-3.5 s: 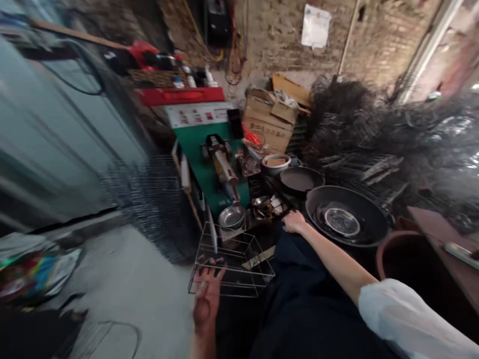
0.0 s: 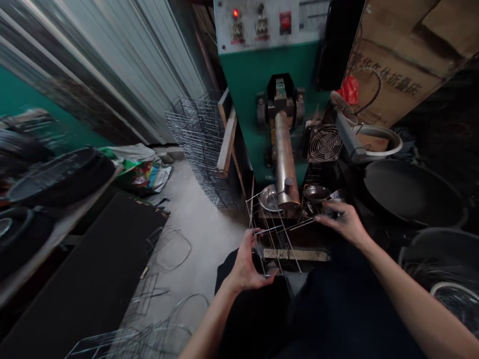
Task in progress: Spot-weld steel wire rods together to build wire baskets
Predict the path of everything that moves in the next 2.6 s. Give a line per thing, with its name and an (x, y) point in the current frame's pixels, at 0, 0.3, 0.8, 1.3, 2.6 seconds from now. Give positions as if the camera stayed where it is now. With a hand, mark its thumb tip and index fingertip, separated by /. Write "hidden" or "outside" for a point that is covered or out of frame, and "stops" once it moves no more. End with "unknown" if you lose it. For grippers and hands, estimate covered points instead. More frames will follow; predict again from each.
rectangular wire basket: (272, 234) (271, 229) (272, 226) (274, 223) (273, 219)
U-shaped steel wire: (303, 223) (299, 221) (298, 219) (299, 217) (303, 213)
left hand: (273, 269)/(258, 229) (272, 263)/(257, 224) (274, 259)/(260, 223) (275, 256)/(261, 218) (275, 250)/(263, 214)
right hand: (314, 217)/(331, 222) (309, 214)/(326, 219) (308, 212)/(322, 216) (308, 210)/(323, 215) (309, 205)/(326, 209)

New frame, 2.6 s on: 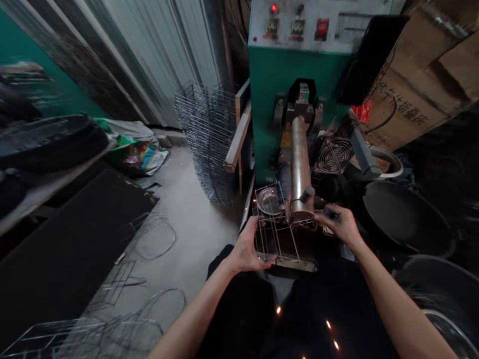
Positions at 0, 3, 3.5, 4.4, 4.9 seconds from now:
rectangular wire basket: (275, 224) (267, 255) (273, 257) (276, 248) (278, 243)
U-shaped steel wire: (305, 222) (309, 246) (311, 248) (314, 244) (312, 239)
U-shaped steel wire: hidden (359, 232) (311, 232) (314, 228) (313, 225)
left hand: (272, 257)/(266, 218) (262, 290)/(251, 246) (266, 293)/(254, 245) (270, 282)/(260, 237) (271, 278)/(260, 233)
right hand: (313, 216)/(329, 223) (385, 237)/(397, 247) (329, 225)/(340, 235) (332, 219)/(341, 230) (331, 218)/(334, 226)

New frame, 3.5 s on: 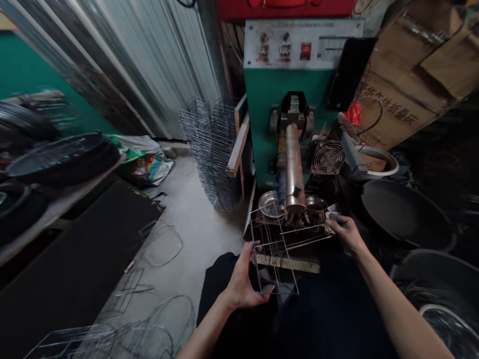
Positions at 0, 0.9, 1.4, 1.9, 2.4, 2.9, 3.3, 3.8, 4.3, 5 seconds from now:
rectangular wire basket: (273, 252) (276, 244) (278, 240) (278, 239) (278, 238) (278, 247) (276, 297) (271, 272) (278, 256) (280, 244)
U-shaped steel wire: (308, 242) (312, 239) (310, 235) (309, 234) (310, 233) (314, 247) (340, 293) (318, 264) (312, 245) (310, 234)
U-shaped steel wire: (308, 228) (312, 225) (311, 222) (310, 222) (312, 221) (315, 229) (336, 257) (319, 252) (311, 232) (310, 223)
left hand: (268, 286)/(255, 241) (272, 276)/(261, 234) (273, 273)/(261, 231) (274, 270)/(264, 229) (274, 269)/(263, 229) (275, 284)/(266, 241) (246, 305)/(249, 247) (274, 322)/(261, 261) (280, 296)/(263, 248) (283, 281)/(266, 237)
right hand: (325, 220)/(337, 230) (327, 216)/(337, 226) (327, 214)/(332, 223) (329, 214)/(332, 221) (331, 214)/(338, 224) (338, 221)/(339, 229) (338, 258)/(340, 256) (338, 266)/(337, 258) (328, 224)/(333, 231) (324, 215)/(334, 222)

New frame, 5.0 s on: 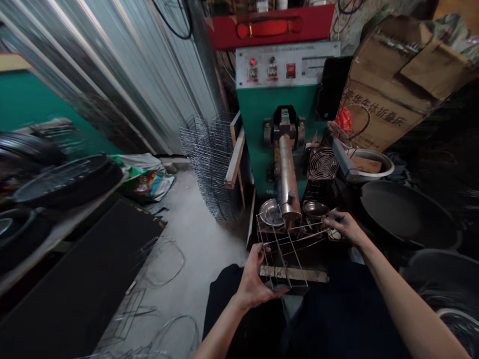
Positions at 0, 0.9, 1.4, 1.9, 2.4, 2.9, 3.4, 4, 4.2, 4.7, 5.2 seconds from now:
rectangular wire basket: (281, 253) (280, 250) (276, 242) (276, 236) (276, 235) (292, 317) outside outside outside outside outside
U-shaped steel wire: (311, 240) (313, 246) (303, 237) (301, 232) (303, 232) (324, 226) (302, 255) (298, 254) (298, 250) (292, 235) (292, 232)
U-shaped steel wire: (309, 229) (312, 234) (303, 229) (300, 224) (302, 224) (319, 219) (302, 252) (298, 250) (298, 247) (292, 233) (292, 229)
left hand: (286, 291)/(267, 246) (284, 285)/(268, 246) (279, 274)/(264, 241) (279, 266)/(265, 235) (280, 265)/(267, 235) (267, 326)/(256, 289) unknown
right hand: (323, 220)/(334, 227) (326, 230)/(327, 236) (310, 223)/(318, 229) (308, 219)/(317, 225) (309, 219)/(317, 224) (358, 253)/(355, 237) (328, 265)/(319, 259) (316, 257)/(312, 254) (314, 255)/(312, 252) (309, 238)/(309, 243) (306, 234)/(308, 240)

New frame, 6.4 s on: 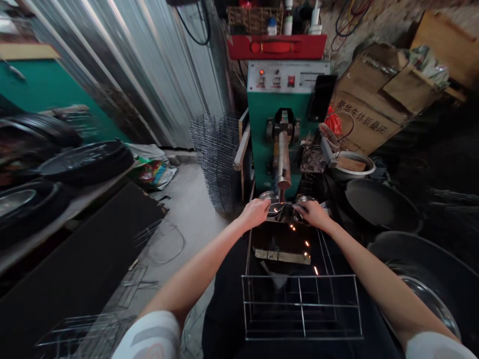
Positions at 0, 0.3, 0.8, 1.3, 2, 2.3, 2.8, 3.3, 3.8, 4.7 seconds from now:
rectangular wire basket: (301, 304) (304, 308) (291, 276) (286, 278) (267, 230) (264, 229) (257, 227) (253, 224) (252, 221) (254, 229)
U-shaped steel wire: (283, 205) (293, 219) (342, 219) (336, 225) (303, 226) (291, 227) (281, 223) (276, 219) (274, 217) (278, 225)
U-shaped steel wire: (283, 203) (293, 217) (340, 215) (333, 222) (303, 215) (291, 217) (280, 213) (275, 210) (273, 208) (276, 213)
short steel wire piece: hidden hidden hidden hidden (382, 248) (304, 215) (288, 210) (284, 205) stops
left hand: (270, 208)/(271, 211) (257, 230)/(258, 219) (263, 302)/(267, 252) (266, 276)/(266, 251) (268, 260)/(259, 232) (261, 257)/(254, 227) (254, 253)/(247, 224) (250, 248)/(242, 221) (249, 243)/(246, 221) (253, 252)/(244, 226)
right hand: (294, 206)/(296, 213) (319, 229)/(316, 232) (362, 262)/(355, 258) (403, 293)/(405, 296) (380, 248)/(381, 248) (309, 219)/(303, 218) (294, 216)/(284, 212) (288, 211)/(280, 208) (285, 208)/(280, 207) (290, 210)/(280, 207)

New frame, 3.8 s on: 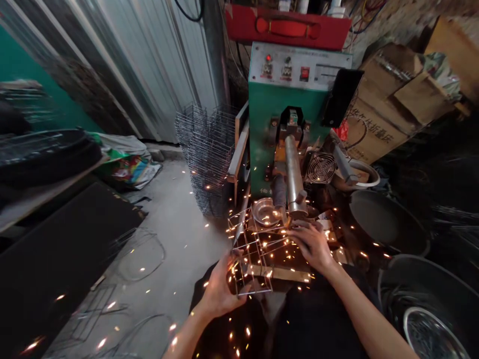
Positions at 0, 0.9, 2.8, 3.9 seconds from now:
rectangular wire basket: (249, 251) (252, 261) (253, 266) (282, 300)
U-shaped steel wire: (278, 246) (283, 255) (292, 260) (335, 290)
U-shaped steel wire: (277, 233) (279, 238) (291, 242) (334, 274)
left hand: (246, 284)/(242, 252) (250, 295)/(239, 256) (258, 305)/(242, 268) (274, 339)/(273, 298)
right hand: (294, 237)/(287, 235) (299, 239)/(287, 235) (424, 291)/(414, 291) (364, 286)/(357, 282)

